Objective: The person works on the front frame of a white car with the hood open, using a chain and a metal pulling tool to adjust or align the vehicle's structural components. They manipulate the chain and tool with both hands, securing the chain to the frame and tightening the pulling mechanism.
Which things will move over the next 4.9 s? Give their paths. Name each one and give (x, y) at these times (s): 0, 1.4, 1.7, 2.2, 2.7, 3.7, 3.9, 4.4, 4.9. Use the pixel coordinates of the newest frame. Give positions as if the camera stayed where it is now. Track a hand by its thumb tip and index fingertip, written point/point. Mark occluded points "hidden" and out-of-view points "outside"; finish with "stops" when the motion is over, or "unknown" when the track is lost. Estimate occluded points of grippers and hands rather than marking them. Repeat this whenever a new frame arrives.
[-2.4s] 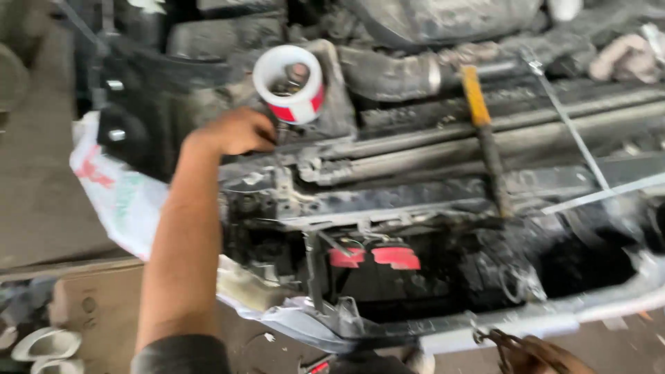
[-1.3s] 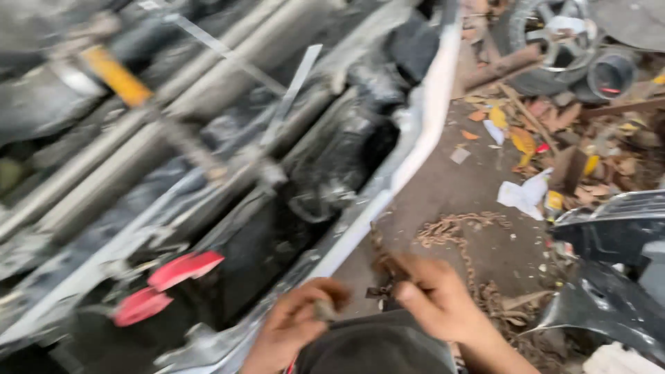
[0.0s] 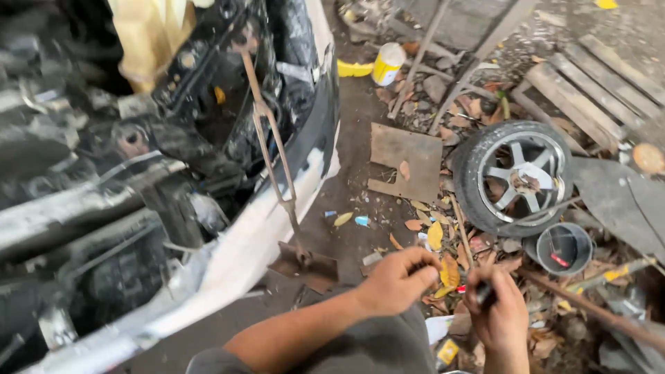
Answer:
rusty turnbuckle pulling tool: (272, 145) (353, 154) (381, 193) (350, 225) (316, 205) (351, 146) stops
short rusty chain with anchor plate: (480, 306) (448, 55) (448, 29) (399, 55) (361, 118) (375, 144) (379, 146) (378, 149) (367, 156)
small metal nut: (484, 294) hidden (450, 6) (412, 16) hidden hidden hidden hidden hidden
left hand: (436, 273)/(440, 271) (366, 189)/(334, 174) (387, 236)/(359, 214) (368, 255)/(341, 239) (341, 220)/(319, 214) (348, 142)/(344, 140) (357, 141)/(359, 138) (351, 95)/(349, 89) (347, 138)/(345, 133)
right hand: (496, 268)/(481, 271) (476, 28)/(436, 39) outside outside/(394, 32) (384, 85)/(361, 106) (378, 121)/(366, 137) (379, 122)/(368, 142) (378, 135)/(376, 136) (368, 171)/(361, 162)

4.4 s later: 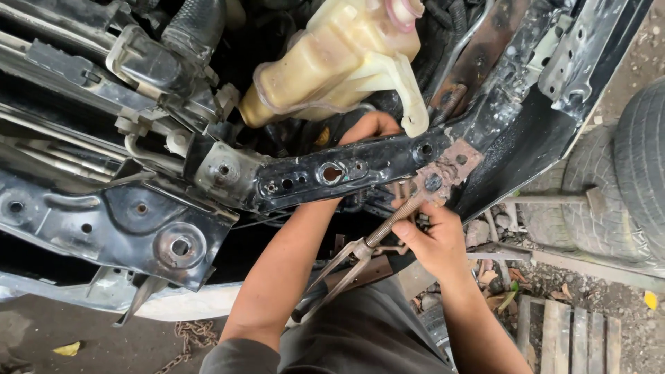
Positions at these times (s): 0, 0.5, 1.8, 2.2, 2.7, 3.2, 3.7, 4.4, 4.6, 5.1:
short rusty chain with anchor plate: (390, 239) (370, 221) (431, 209) (422, 205) (429, 230) (364, 206) (383, 195) (400, 221) (407, 218) (386, 204)
left hand: (394, 144)/(395, 132) (358, 183)/(359, 172) (344, 202)/(340, 215) (381, 192)/(384, 185) (363, 192)/(357, 186) (369, 207)/(372, 209) (371, 190)/(380, 184) (375, 159)/(380, 158) (373, 131)/(381, 124) (327, 195)/(323, 178)
right hand: (398, 221)/(394, 209) (363, 242)/(360, 226) (477, 200)/(456, 208) (443, 187)/(432, 206) (457, 223)/(445, 246) (375, 220)/(374, 236) (383, 227)/(379, 222) (417, 257)/(424, 255) (417, 234)/(416, 239) (408, 210)/(409, 201)

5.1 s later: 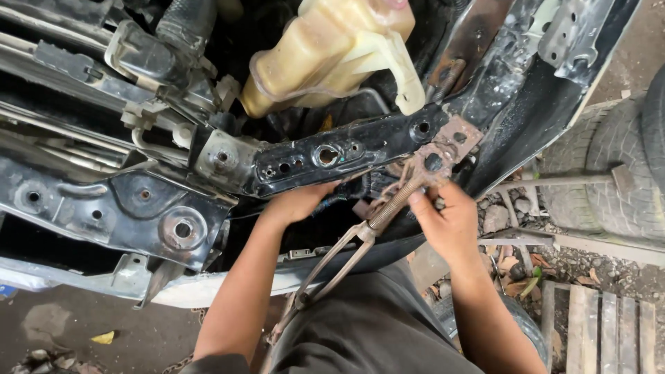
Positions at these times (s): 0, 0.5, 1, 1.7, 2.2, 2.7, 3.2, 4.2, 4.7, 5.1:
short rusty chain with anchor plate: (393, 190) (385, 179) (388, 174) (392, 175) (394, 174) (391, 175) (391, 184) (398, 187) (398, 182) (401, 182)
small metal nut: (439, 204) (422, 218) (413, 196) hidden hidden hidden hidden hidden hidden hidden
left hand: (335, 184)/(331, 168) (360, 211)/(356, 182) (369, 189)/(371, 181) (391, 176)/(384, 181) (387, 177)/(384, 168) (376, 180)/(377, 172) (369, 186)/(370, 168) (374, 208)/(382, 192) (371, 183)/(382, 182) (372, 191)/(386, 181)
right hand: (414, 192)/(415, 184) (396, 211)/(418, 218) (422, 193)/(412, 181) (432, 169)/(429, 164) (417, 182)/(416, 172) (411, 188)/(412, 181) (419, 191)/(416, 185) (426, 194)/(427, 187) (427, 194)/(426, 184) (421, 193)/(418, 183)

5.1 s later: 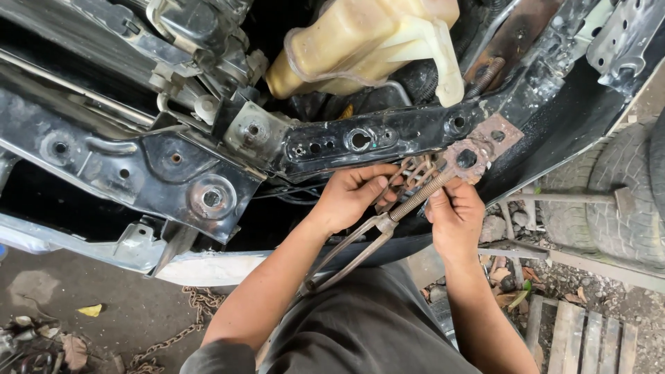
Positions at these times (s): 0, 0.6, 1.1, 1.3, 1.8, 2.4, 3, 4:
short rusty chain with anchor plate: (415, 173) (415, 169) (415, 169) (412, 170) (408, 170) (413, 166) (399, 161) (403, 170)
left hand: (385, 180)/(399, 172) (400, 190)/(399, 175) (404, 188)/(403, 180) (395, 171)/(399, 159) (386, 181)/(390, 166) (393, 179)/(390, 176) (387, 168)/(389, 166) (382, 169)/(388, 161)
right hand: (434, 187)/(431, 177) (429, 176)/(425, 182) (402, 188)/(417, 171) (400, 189)/(414, 172) (391, 190)/(417, 177) (469, 217)/(472, 194) (398, 191)/(393, 173) (417, 185)/(420, 171)

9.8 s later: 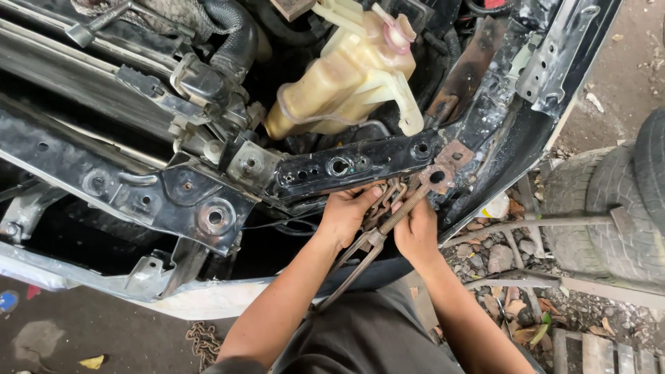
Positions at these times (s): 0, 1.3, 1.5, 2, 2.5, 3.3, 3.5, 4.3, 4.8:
left hand: (380, 190)/(384, 181) (384, 189)/(383, 182) (382, 187)/(381, 179) (384, 190)/(384, 180) (381, 192)/(383, 183) (381, 193)/(383, 186) (382, 191)/(382, 185) (382, 191)/(383, 185) (373, 250)/(348, 219)
right hand: (398, 201)/(401, 197) (405, 191)/(399, 205) (405, 195)/(397, 201) (402, 202)/(402, 204) (405, 194)/(397, 205) (403, 195)/(396, 205) (403, 197)/(401, 198) (401, 198)/(400, 200) (418, 211)/(407, 203)

